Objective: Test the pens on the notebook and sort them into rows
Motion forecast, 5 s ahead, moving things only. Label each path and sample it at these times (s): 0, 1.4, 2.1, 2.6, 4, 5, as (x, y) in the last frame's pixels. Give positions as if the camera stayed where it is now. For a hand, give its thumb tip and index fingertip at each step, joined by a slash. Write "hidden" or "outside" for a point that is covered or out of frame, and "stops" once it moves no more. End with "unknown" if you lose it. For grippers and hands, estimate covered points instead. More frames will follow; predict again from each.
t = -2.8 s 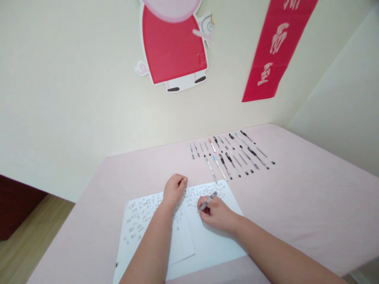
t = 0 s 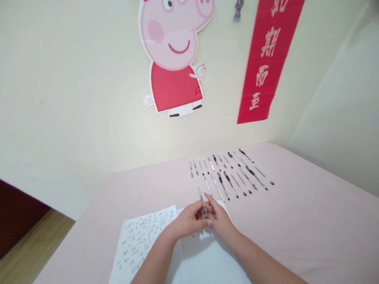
clear gray gel pen: (203, 203) (200, 187) stops
handwritten paper sheet: (144, 245) (144, 245) (150, 251) (159, 253) (198, 246) (205, 246)
white notebook: (208, 252) (208, 252) (208, 252) (210, 254) (190, 243) (198, 245)
left hand: (211, 223)/(211, 214) (201, 201)/(205, 194) (176, 205)/(175, 203) (178, 209)/(180, 210) (194, 212)/(195, 206) (198, 215)/(197, 211)

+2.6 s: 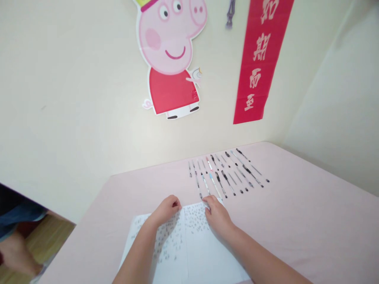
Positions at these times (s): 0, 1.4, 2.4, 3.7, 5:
clear gray gel pen: (198, 185) (198, 185) (198, 185) (187, 187) (189, 191)
handwritten paper sheet: (160, 246) (197, 241) (204, 241) (200, 234) (200, 234)
white notebook: (209, 248) (189, 239) (197, 241) (199, 231) (199, 231)
left hand: (177, 208)/(179, 208) (193, 210)/(194, 205) (197, 213)/(196, 209) (184, 188)/(182, 187) (187, 195)/(188, 193)
right hand: (209, 209)/(202, 202) (211, 200)/(207, 200) (215, 203)/(211, 204) (193, 196)/(194, 199) (195, 185)/(199, 194)

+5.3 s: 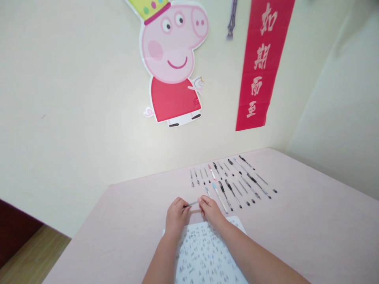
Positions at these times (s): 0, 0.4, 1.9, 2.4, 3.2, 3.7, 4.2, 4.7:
right hand: (198, 198)/(202, 207) (198, 199)/(203, 207) (199, 195)/(195, 198) (199, 195)/(196, 198) (198, 198)/(197, 195) (199, 197)/(201, 198) stops

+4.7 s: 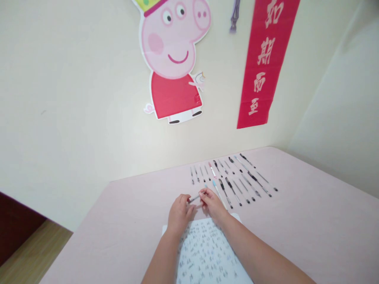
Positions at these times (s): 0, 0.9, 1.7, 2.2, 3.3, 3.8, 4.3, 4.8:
clear gray gel pen: (194, 199) (195, 197) (194, 197) (195, 196) (189, 199) (187, 198) (190, 200) (184, 198)
left hand: (192, 204)/(192, 201) (190, 201)/(192, 201) (189, 202)/(192, 201) (190, 201)/(192, 201) (189, 202)/(192, 199) (187, 201)/(191, 198) (189, 203)/(194, 199) (184, 200)/(187, 195)
right hand: (199, 193)/(200, 194) (198, 194)/(199, 193) (197, 194)/(199, 196) (198, 194)/(197, 190) (212, 185)/(210, 188) (201, 193)/(201, 196) (200, 191)/(201, 193) (195, 205)/(194, 209)

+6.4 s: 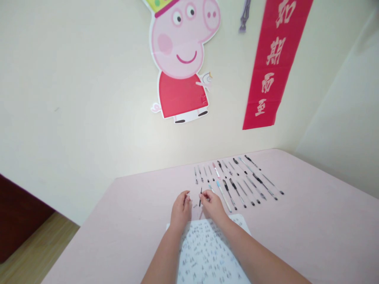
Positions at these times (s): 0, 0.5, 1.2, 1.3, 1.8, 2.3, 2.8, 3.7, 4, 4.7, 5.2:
clear gray gel pen: (185, 199) (187, 200) (187, 197) (186, 197) (193, 199) (195, 195) (191, 197) (181, 198) (181, 199) (185, 200) (187, 201)
black ink refill: (201, 197) (197, 201) (191, 202) stops
small black pen end piece: hidden hidden hidden hidden hidden hidden (197, 198) (201, 204) (202, 204) (197, 208) (197, 209)
left hand: (187, 198)/(189, 192) (188, 199)/(190, 194) (187, 198)/(189, 192) (187, 199)/(189, 192) (192, 202)/(194, 193) (193, 199)/(189, 192) (188, 196)/(185, 193) (180, 193)/(177, 191) (182, 193)/(178, 192) (189, 200)/(185, 196) (188, 203)/(188, 195)
right hand: (200, 195)/(202, 200) (201, 197)/(199, 197) (203, 205)/(195, 198) (203, 205)/(194, 198) (200, 200)/(198, 191) (202, 193)/(201, 196) (198, 198)/(197, 199) (198, 204)/(194, 204) (199, 203)/(193, 203) (198, 207)/(194, 207) (204, 203)/(201, 198)

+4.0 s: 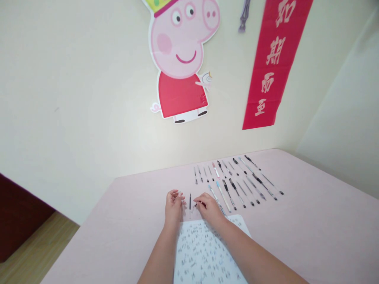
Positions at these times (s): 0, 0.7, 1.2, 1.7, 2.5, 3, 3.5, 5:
clear gray gel pen: (180, 199) (185, 200) (187, 201) (188, 201) hidden hidden hidden (145, 180)
black ink refill: (190, 202) (190, 202) (190, 202) (191, 201) (186, 198) (160, 186) hidden (148, 178)
small black pen end piece: (201, 204) (196, 208) (196, 209) (195, 208) hidden hidden hidden (144, 185)
left hand: (182, 193)/(178, 192) (188, 200)/(184, 195) (187, 203)/(188, 195) (187, 207)/(189, 196) (183, 210)/(187, 198) (157, 194)/(161, 185) (147, 183)/(150, 180) (177, 208)/(179, 201)
right hand: (198, 203)/(193, 202) (198, 207)/(194, 206) (203, 203)/(201, 198) (200, 203)/(194, 201) (206, 194)/(200, 190) stops

